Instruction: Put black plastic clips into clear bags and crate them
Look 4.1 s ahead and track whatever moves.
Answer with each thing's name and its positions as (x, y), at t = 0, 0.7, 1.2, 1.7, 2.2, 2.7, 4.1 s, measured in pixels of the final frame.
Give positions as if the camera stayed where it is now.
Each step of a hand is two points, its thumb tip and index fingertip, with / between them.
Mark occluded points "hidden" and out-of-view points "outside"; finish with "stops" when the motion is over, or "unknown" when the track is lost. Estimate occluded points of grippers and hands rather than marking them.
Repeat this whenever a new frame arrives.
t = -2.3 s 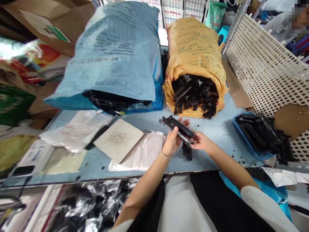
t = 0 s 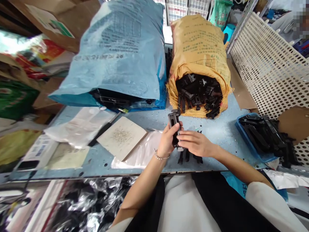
pair of black plastic clips: (174, 128) (177, 140) (186, 144) (192, 148) stops
pair of black plastic clips: hidden hidden hidden (182, 108) (187, 135) (174, 138) hidden
left hand: (178, 122)/(180, 123) (182, 135)/(181, 135) unknown
right hand: (187, 145)/(178, 143) (180, 159)/(183, 159) (185, 109)/(186, 107) (189, 120)/(189, 115) (192, 128)/(194, 133) (179, 156)/(182, 159) (195, 132)/(196, 137)

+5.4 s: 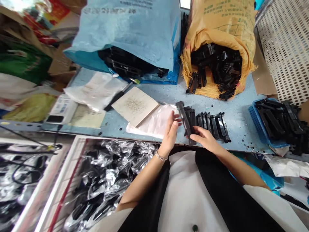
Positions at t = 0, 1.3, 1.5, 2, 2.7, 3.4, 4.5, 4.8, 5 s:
pair of black plastic clips: (203, 122) (203, 122) (203, 122) (203, 122) (203, 122) (203, 122) (190, 120) (174, 128) (179, 128)
pair of black plastic clips: (192, 119) (192, 119) (192, 119) (191, 120) (189, 117) (175, 123) hidden hidden hidden
pair of black plastic clips: (185, 122) (171, 131) (164, 124) (149, 150) hidden hidden hidden hidden hidden
small clear plastic bag: (157, 122) (158, 119) (161, 123) (144, 156) hidden hidden hidden hidden hidden
small clear plastic bag: hidden hidden hidden (160, 123) (163, 121) (169, 121) hidden hidden hidden
right hand: (190, 136)/(188, 131) (178, 131)/(170, 138) (170, 139)/(169, 137) (188, 129)/(193, 122) (190, 126)/(189, 126) (178, 132)/(175, 133) (198, 120)/(196, 119) (182, 135)/(183, 138) (183, 138)/(184, 139)

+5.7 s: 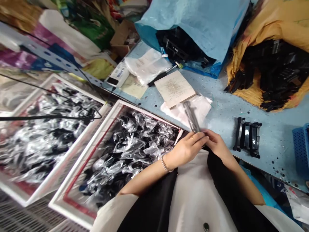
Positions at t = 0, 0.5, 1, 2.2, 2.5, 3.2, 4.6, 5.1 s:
pair of black plastic clips: (255, 139) (255, 139) (255, 139) (255, 139) (255, 139) (240, 131) (94, 139) hidden
pair of black plastic clips: (242, 135) (242, 135) (234, 130) (157, 116) hidden hidden hidden hidden
pair of black plastic clips: (192, 118) (143, 122) hidden hidden hidden hidden hidden hidden
small clear plastic bag: (192, 117) (143, 122) hidden hidden hidden hidden hidden hidden
small clear plastic bag: hidden (190, 113) (193, 113) (157, 116) hidden hidden hidden hidden
small clear plastic bag: hidden hidden hidden (190, 112) (190, 112) (195, 112) (100, 136) hidden
left hand: (198, 144)/(207, 136) (149, 126)/(150, 124) (194, 115)/(191, 117) (172, 136)/(178, 128) (146, 122)/(146, 117) (192, 113)/(190, 114) (132, 128)/(133, 124) unknown
right hand: (201, 137)/(198, 133) (224, 134)/(221, 132) (234, 139)/(233, 137) (206, 136)/(202, 130) (218, 134)/(215, 130) (247, 133)/(243, 130) (196, 127)/(195, 123) (199, 126)/(198, 124)

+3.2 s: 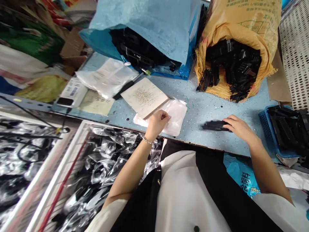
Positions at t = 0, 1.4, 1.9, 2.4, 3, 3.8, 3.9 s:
pair of black plastic clips: (216, 126) (46, 178) hidden hidden hidden hidden hidden
pair of black plastic clips: hidden hidden hidden hidden (217, 74) (204, 119) (211, 123)
small clear plastic bag: (171, 117) (58, 170) hidden hidden hidden hidden hidden
left hand: (169, 118)/(168, 119) (104, 149)/(105, 145) unknown
right hand: (224, 125)/(221, 123) (176, 131)/(176, 127) (180, 130)/(179, 128) (181, 132)/(179, 130) (211, 125)/(207, 124) (221, 118)/(220, 109) (220, 120)/(218, 116)

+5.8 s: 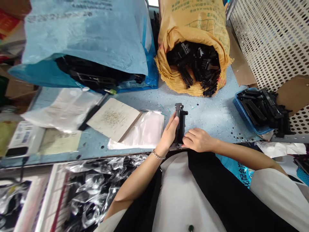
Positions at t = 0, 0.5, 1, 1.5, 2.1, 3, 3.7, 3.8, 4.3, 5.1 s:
pair of black plastic clips: (179, 124) (184, 127) (192, 133) stops
pair of black plastic clips: hidden (209, 89) (187, 106) (189, 116) (182, 115) (186, 127) (174, 114) (172, 114) (170, 118) (185, 136)
left hand: (177, 116)/(179, 113) (183, 123)/(181, 116) (184, 107)/(188, 98) (193, 118)/(191, 121) (187, 126)/(184, 118) (191, 117)/(190, 127) unknown
right hand: (181, 147)/(187, 144) (212, 95)/(207, 91) (192, 125)/(189, 119) (195, 103)/(194, 109) (183, 142)/(185, 145) (187, 147)/(194, 139) (182, 131)/(188, 138) (181, 127)/(186, 138) (178, 108)/(180, 110) (190, 108)/(193, 110)

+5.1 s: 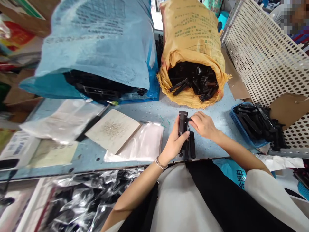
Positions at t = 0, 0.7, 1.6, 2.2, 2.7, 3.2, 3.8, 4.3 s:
pair of black plastic clips: (183, 126) (178, 137) (176, 135) (171, 130) (186, 134) stops
pair of black plastic clips: (180, 86) (180, 86) (180, 86) (180, 86) (177, 95) (177, 129) (174, 130) (178, 134)
left hand: (188, 132)/(180, 116) (184, 138)/(176, 119) (182, 133)/(175, 118) (175, 127)/(164, 113) (175, 128)/(173, 123) (184, 125)/(185, 124) (177, 120)/(179, 122) (174, 129)/(174, 128)
right hand: (189, 122)/(192, 123) (186, 123)/(190, 133) (184, 127)/(187, 135) (178, 144)/(181, 148) (179, 96)/(173, 95) (187, 121)/(188, 121) (176, 149)/(182, 150) (194, 100)/(193, 102)

